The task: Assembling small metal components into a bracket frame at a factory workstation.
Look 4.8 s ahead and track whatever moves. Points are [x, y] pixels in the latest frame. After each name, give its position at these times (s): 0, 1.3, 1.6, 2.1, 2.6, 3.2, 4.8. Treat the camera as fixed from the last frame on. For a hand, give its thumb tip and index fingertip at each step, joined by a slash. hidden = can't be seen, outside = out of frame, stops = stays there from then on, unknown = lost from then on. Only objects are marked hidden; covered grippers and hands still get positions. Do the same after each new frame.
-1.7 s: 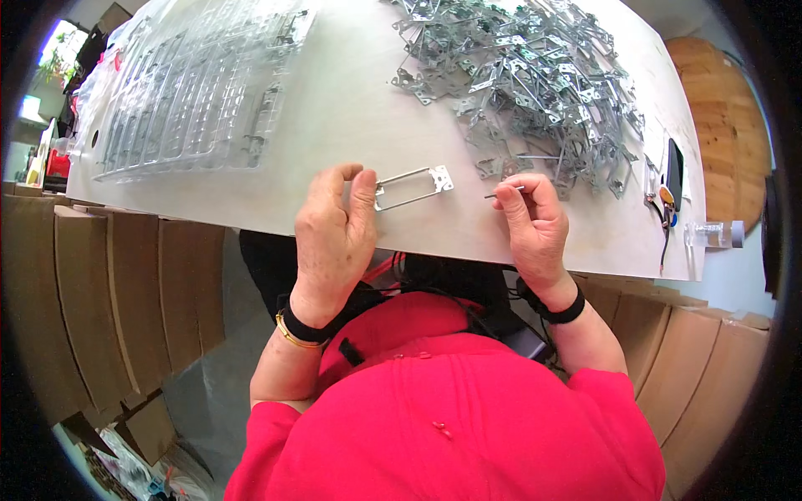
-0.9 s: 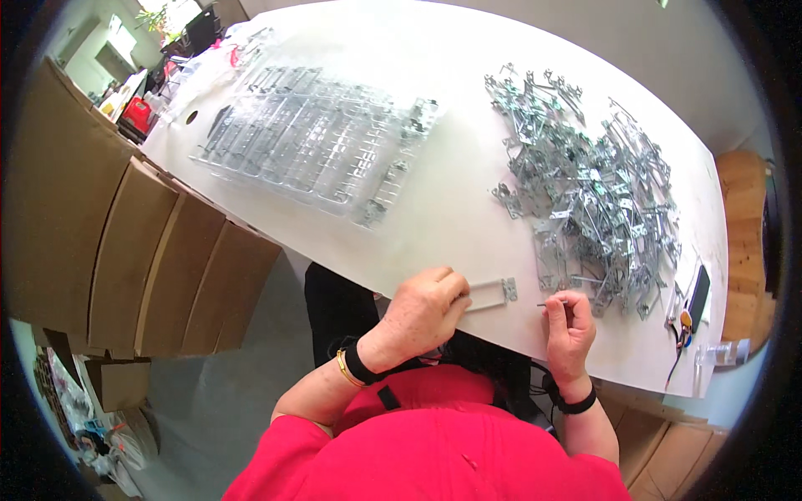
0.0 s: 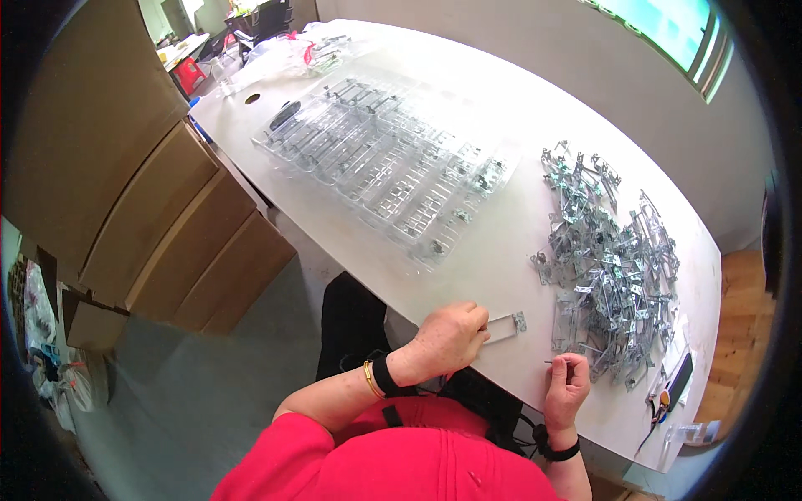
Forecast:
rectangular metal bracket frame: [499, 328] [396, 101] [399, 104] [396, 117] [391, 119] hidden hidden
thin dark metal pin tool: [555, 362] [548, 360] [545, 363] [543, 367] [542, 367] [542, 363] [557, 407]
left hand: [484, 333]/[476, 328] [381, 101]/[375, 104] [391, 102]/[382, 103] [390, 114]/[384, 115] [386, 112]/[376, 116] [539, 199]/[520, 194] [570, 275]/[566, 273]
right hand: [558, 358]/[558, 362] [550, 356]/[550, 361] [547, 360]/[548, 365] [543, 365]/[546, 369] [542, 366]/[545, 370] [542, 360]/[545, 361] [561, 407]/[559, 402]

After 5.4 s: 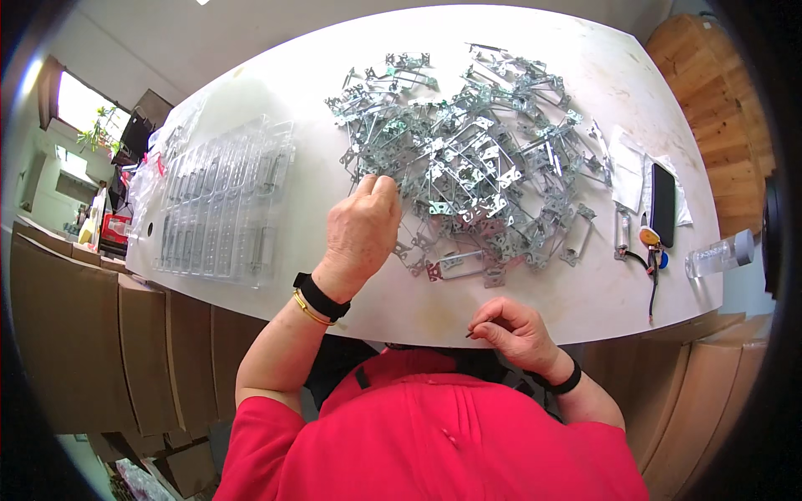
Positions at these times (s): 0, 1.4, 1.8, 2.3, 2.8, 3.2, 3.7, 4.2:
rectangular metal bracket frame: hidden hidden hidden hidden hidden [481, 213] [451, 209] [416, 186]
left hand: [394, 197]/[385, 200] [403, 232]/[390, 223] [440, 271]/[433, 259] [466, 233]/[463, 206] [473, 217]/[465, 209] [457, 217]/[447, 217] [414, 205]/[407, 204] [375, 177]/[373, 177]

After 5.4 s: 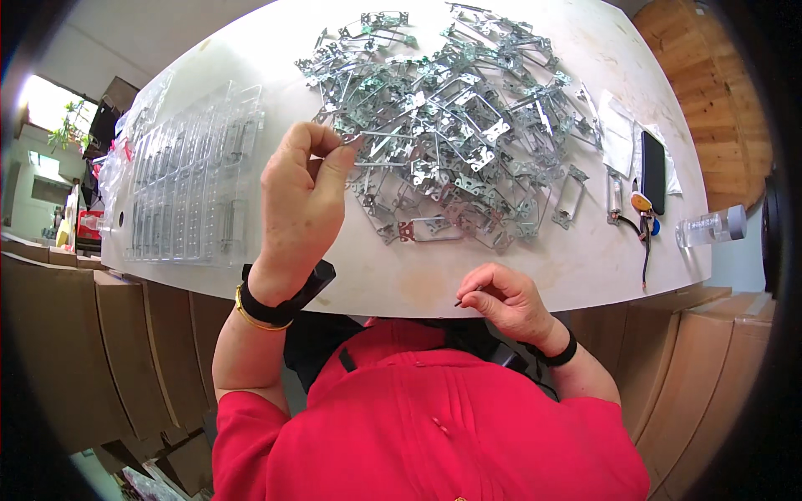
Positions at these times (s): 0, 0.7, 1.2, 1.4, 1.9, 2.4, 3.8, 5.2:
rectangular metal bracket frame: [387, 149] [356, 267] [356, 255] [354, 264] [355, 269] [355, 250] [360, 260] [362, 265]
thin dark metal pin tool: hidden [465, 294] [465, 278] [463, 272] [463, 270] [446, 265] [422, 260] [402, 250]
left hand: [345, 150]/[342, 150] [324, 259]/[320, 261] [317, 257]/[311, 244] [318, 258]/[310, 245] [330, 258]/[323, 245] [336, 252]/[329, 245] [340, 267]/[335, 247] [345, 267]/[343, 254]

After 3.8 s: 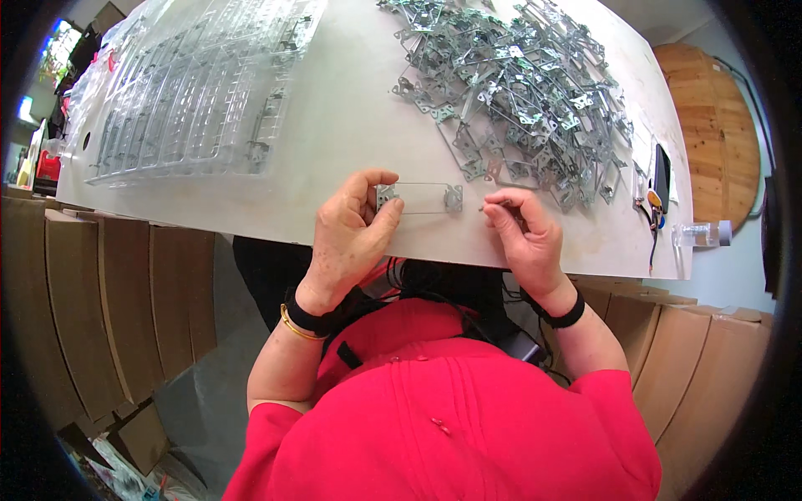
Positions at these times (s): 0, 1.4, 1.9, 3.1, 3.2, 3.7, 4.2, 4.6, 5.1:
thin dark metal pin tool: [491, 208] [474, 193] [473, 194] [476, 191] [477, 193] [475, 194] [487, 193] [481, 189] [472, 191]
left hand: [395, 203]/[390, 180] [403, 204]/[399, 189] [406, 205]/[402, 190] [410, 200]/[404, 186] [410, 200]/[404, 185] [411, 203]/[404, 187] [413, 206]/[408, 191] [400, 203]/[396, 186] [400, 203]/[395, 186]
right hand: [488, 212]/[489, 198] [473, 198]/[473, 189] [473, 195]/[476, 190] [478, 194]/[481, 189] [478, 195]/[481, 190] [479, 194]/[480, 190] [485, 190]/[486, 187] [486, 190]/[484, 179] [473, 194]/[475, 184]

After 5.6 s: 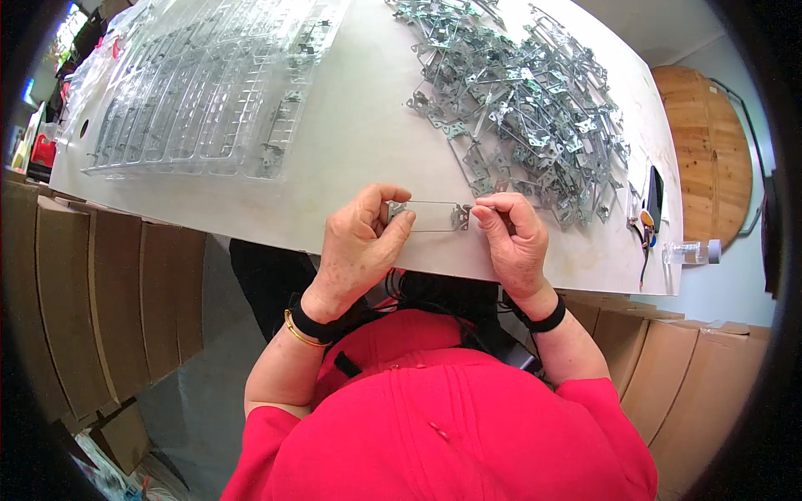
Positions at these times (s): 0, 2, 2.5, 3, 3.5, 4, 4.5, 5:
rectangular metal bracket frame: [430, 217] hidden [424, 207] [424, 208] [425, 208] [428, 195] [423, 201] [433, 211]
thin dark metal pin tool: [476, 207] [473, 211] [470, 211] [469, 212] [468, 218] [465, 216] [464, 223] [465, 215]
right hand: [477, 212]/[480, 201] [472, 216]/[477, 207] [471, 216]/[476, 208] [470, 216]/[477, 210] [469, 220]/[474, 213] [463, 223]/[470, 214] [459, 230]/[463, 218] [463, 223]/[462, 210]

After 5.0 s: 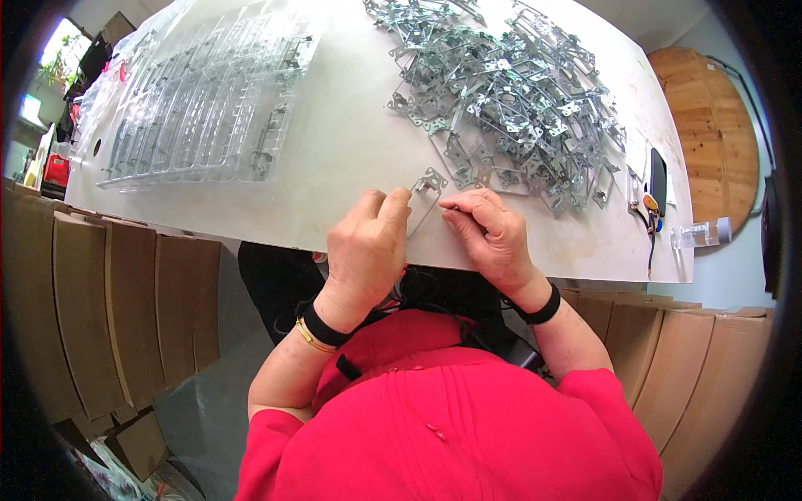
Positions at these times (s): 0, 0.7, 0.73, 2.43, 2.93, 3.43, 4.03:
rectangular metal bracket frame: [419, 205] [415, 211] [416, 211] [425, 223] stops
thin dark metal pin tool: [451, 208] [466, 206] [469, 203] [469, 189] stops
left hand: [404, 213]/[406, 193] [409, 230]/[402, 191] [410, 233]/[403, 193] [421, 241]/[419, 204] stops
right hand: [450, 216]/[447, 203] [460, 212]/[459, 200] [463, 209]/[463, 198] [466, 191]/[466, 183] stops

